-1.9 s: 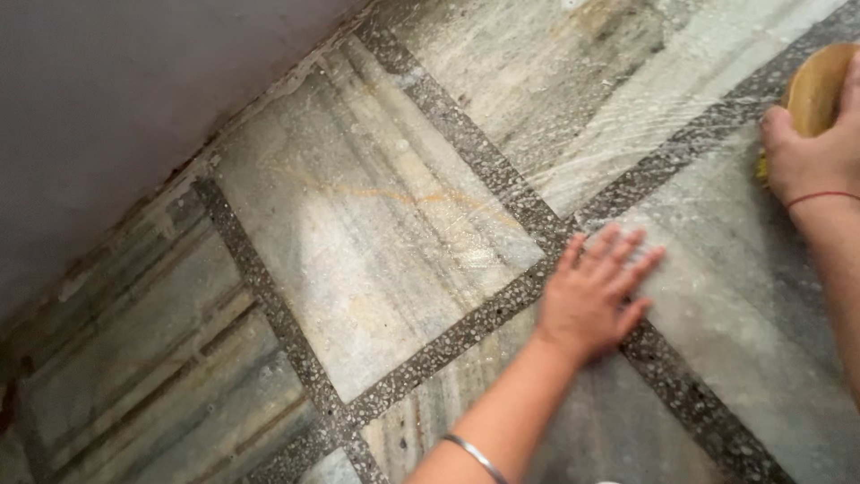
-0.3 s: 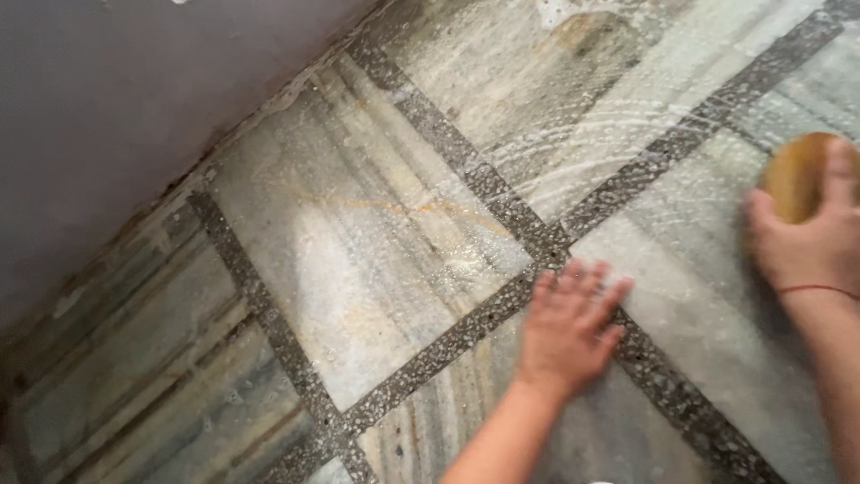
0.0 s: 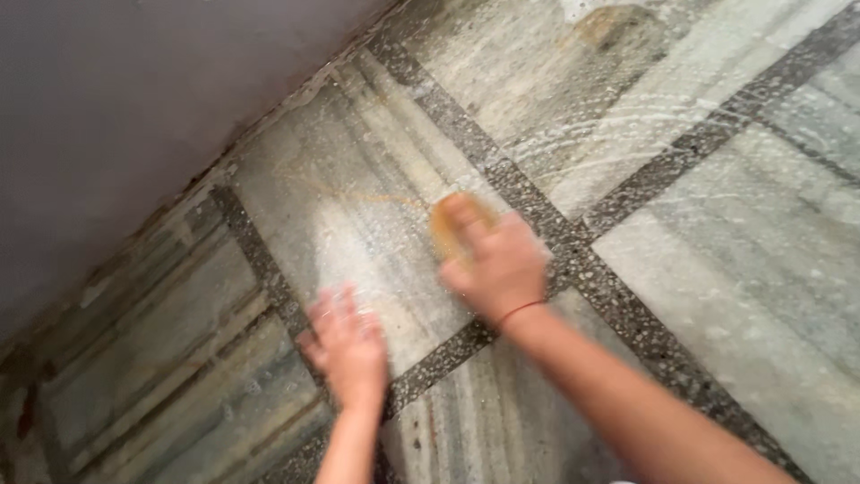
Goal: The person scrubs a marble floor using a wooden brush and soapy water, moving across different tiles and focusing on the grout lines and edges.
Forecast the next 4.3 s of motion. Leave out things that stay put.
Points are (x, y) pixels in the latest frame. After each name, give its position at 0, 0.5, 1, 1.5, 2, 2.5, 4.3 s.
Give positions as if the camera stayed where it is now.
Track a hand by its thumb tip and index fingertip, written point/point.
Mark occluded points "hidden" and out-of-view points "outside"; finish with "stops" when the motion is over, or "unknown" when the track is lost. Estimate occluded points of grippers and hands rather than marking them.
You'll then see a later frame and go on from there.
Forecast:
oval wooden scrub brush: (466, 235) (502, 357) (435, 347) (369, 336) (521, 132) hidden (251, 177)
left hand: (376, 317)/(348, 287) (449, 392)/(408, 370) (641, 298)/(646, 247) (317, 346)/(286, 322) (391, 264)/(360, 245) (541, 252)/(538, 203) (219, 278)/(189, 265)
right hand: (453, 269)/(451, 202) (494, 389)/(486, 316) unknown

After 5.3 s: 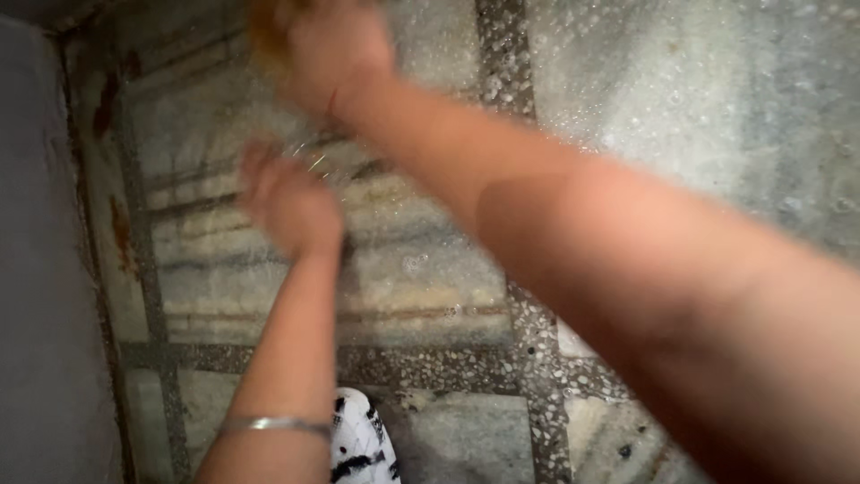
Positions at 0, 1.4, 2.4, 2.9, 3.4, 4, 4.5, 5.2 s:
left hand: (300, 173)/(278, 154) (485, 209)/(463, 163) outside (578, 206)/(533, 151) (709, 238)/(665, 174) outside (813, 193)/(800, 110) outside

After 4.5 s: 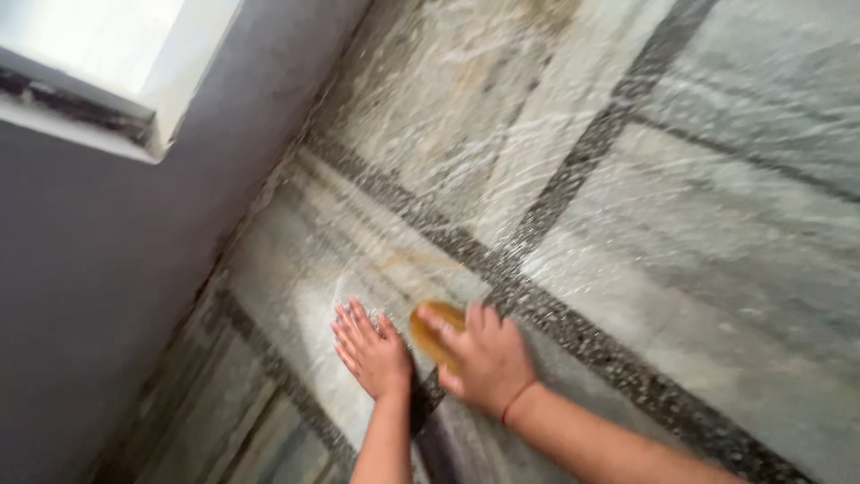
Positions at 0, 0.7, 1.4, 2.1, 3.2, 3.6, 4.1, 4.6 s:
oval wooden scrub brush: (443, 335) outside (636, 164) (719, 94) (487, 198) (557, 131) outside outside
left hand: (383, 315)/(350, 299) (833, 317)/(833, 247) (506, 200)/(489, 163) (573, 203)/(548, 175) (353, 255)/(324, 241) (415, 203)/(383, 188) outside (476, 164)/(462, 127)
right hand: (446, 366)/(423, 297) (842, 227)/outside (613, 201)/(647, 134) (678, 131)/(730, 54) (480, 232)/(474, 161) (539, 170)/(548, 94) outside outside

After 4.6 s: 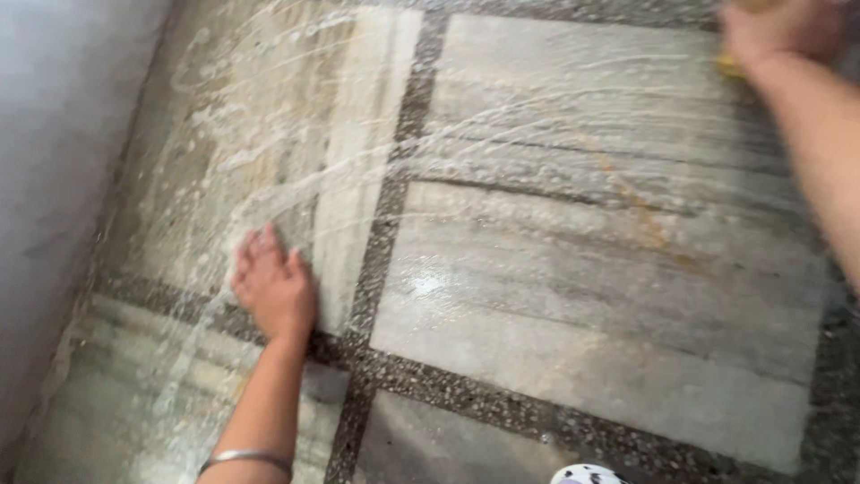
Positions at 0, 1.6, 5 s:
oval wooden scrub brush: (752, 11) outside hidden
left hand: (303, 255)/(276, 224) (529, 240)/(522, 198) (184, 217)/(175, 231)
right hand: (725, 17)/(776, 19) (790, 109)/outside unknown

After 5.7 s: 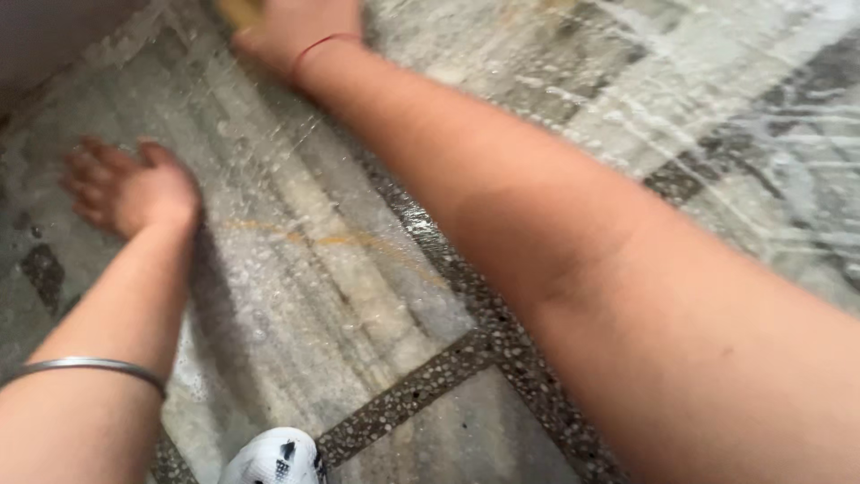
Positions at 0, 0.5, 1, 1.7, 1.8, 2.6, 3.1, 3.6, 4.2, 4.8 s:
oval wooden scrub brush: (246, 11) outside outside outside outside outside outside outside outside outside
left hand: (146, 141)/(82, 136) (794, 238)/(828, 172) (832, 269)/outside (791, 339)/(785, 266) outside (811, 297)/(847, 229) (820, 227)/(813, 152) outside outside outside
right hand: (242, 28)/(258, 3) outside outside (845, 286)/outside outside (851, 390)/outside outside outside outside outside

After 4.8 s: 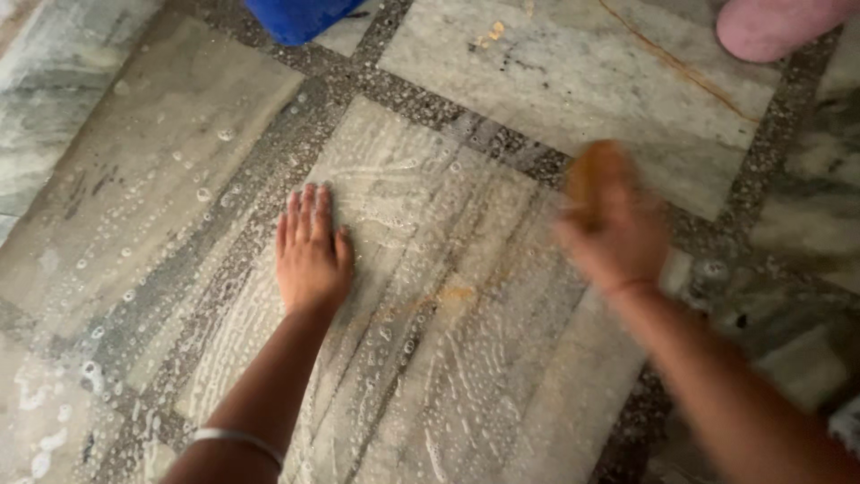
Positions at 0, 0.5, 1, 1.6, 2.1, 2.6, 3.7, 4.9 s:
oval wooden scrub brush: (598, 191) (498, 214) outside (481, 333) outside (601, 401) outside outside
left hand: (338, 228)/(315, 187) (368, 227)/(315, 209) (712, 298)/(710, 239) (336, 242)/(288, 221) (814, 392)/(835, 342) (604, 261)/(613, 219) (832, 378)/(835, 369) outside
right hand: (561, 220)/(616, 147) (479, 246)/(499, 179) (831, 320)/outside (459, 378)/(472, 300) outside (560, 435)/(596, 366) outside outside

